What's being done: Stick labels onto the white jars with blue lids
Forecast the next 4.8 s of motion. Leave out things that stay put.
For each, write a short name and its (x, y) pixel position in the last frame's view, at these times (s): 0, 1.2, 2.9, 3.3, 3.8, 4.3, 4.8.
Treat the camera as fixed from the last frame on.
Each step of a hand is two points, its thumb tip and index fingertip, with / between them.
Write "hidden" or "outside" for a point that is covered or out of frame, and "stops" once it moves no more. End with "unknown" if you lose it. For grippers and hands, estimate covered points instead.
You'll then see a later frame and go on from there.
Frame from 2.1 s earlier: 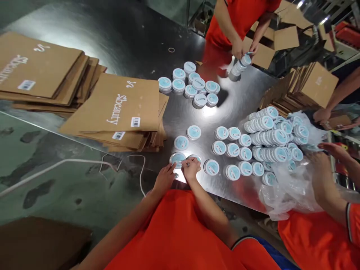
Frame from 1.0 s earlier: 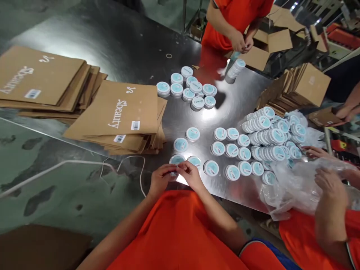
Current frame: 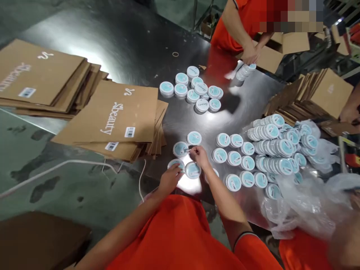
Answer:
white jar with blue lid: (194, 139) (191, 138) (195, 138) (200, 143) (195, 146) stops
left hand: (182, 172)/(182, 175) (181, 167)/(186, 166) (194, 152)/(195, 153) (192, 153)/(193, 156) (191, 158)/(192, 160) (191, 163)/(193, 164) (191, 163)/(193, 164)
right hand: (190, 151)/(190, 153) (185, 144)/(184, 143) unknown

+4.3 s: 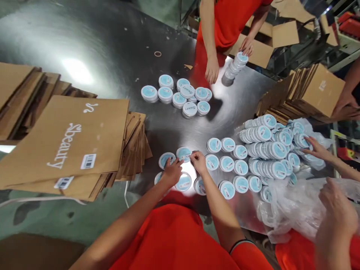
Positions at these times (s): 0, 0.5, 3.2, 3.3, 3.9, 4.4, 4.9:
label backing strip: hidden hidden hidden hidden (146, 199) (149, 197) (138, 213)
white jar with blue lid: hidden hidden (175, 126) (172, 134) (170, 148) (162, 159) (161, 155)
white jar with blue lid: hidden hidden (176, 143) (169, 151) (155, 171) (154, 189) (167, 177)
white jar with blue lid: hidden hidden (195, 141) (191, 151) (184, 166) stops
white jar with blue lid: hidden hidden (191, 120) (187, 128) (187, 149) stops

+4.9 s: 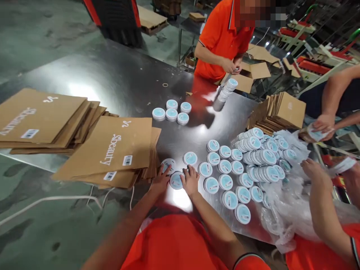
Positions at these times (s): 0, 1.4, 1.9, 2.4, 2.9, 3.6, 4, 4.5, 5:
label backing strip: (146, 223) hidden hidden hidden (167, 202) (178, 205) (184, 212) hidden hidden
white jar with blue lid: (168, 166) (165, 178) (163, 179) (157, 184) stops
white jar with blue lid: (188, 175) (188, 175) (193, 188) stops
white jar with blue lid: (190, 158) (190, 158) (190, 158) (190, 158) (193, 161) (198, 197) (204, 201) (199, 198) (199, 197)
left hand: (166, 178)/(170, 181) (161, 191)/(163, 192) (168, 195)/(169, 198) (168, 202)/(169, 205) (166, 196)/(167, 196) (183, 207)/(178, 205) (187, 213)/(183, 218) (188, 218)/(189, 218) (189, 218)/(190, 216)
right hand: (181, 175)/(183, 169) (173, 189)/(170, 178) (191, 194)/(195, 182) (184, 183)/(193, 172) (190, 168)/(197, 152) (203, 204)/(196, 196) (188, 211)/(186, 211) (207, 202)/(205, 207) (203, 202)/(202, 206)

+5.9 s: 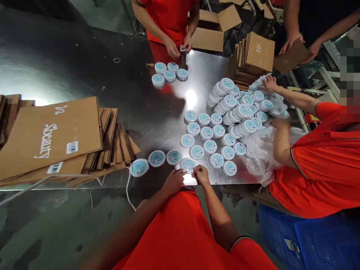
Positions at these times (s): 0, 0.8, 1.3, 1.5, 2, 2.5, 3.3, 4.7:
label backing strip: hidden (166, 173) hidden hidden hidden hidden (156, 173) hidden
left hand: (182, 185)/(184, 185) (168, 174)/(168, 173) (171, 174)/(172, 176) (172, 174)/(174, 173) (173, 174)/(175, 173) (172, 173)/(175, 173) (159, 173)/(158, 167) (161, 173)/(162, 173)
right hand: (193, 166)/(197, 170) (169, 173)/(169, 171) (182, 159)/(182, 162) (181, 158)/(180, 161) (181, 158)/(179, 161) (178, 157)/(181, 156) (159, 169)/(160, 169) (164, 156)/(164, 158)

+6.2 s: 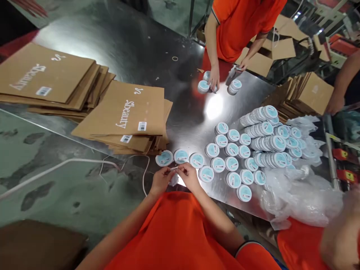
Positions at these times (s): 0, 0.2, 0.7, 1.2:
left hand: (176, 170)/(172, 175) (173, 170)/(170, 178) (165, 172)/(166, 175) (164, 171)/(166, 173)
right hand: (177, 169)/(178, 171) (175, 168)/(176, 169) (173, 157)/(172, 158) (172, 157)/(171, 158)

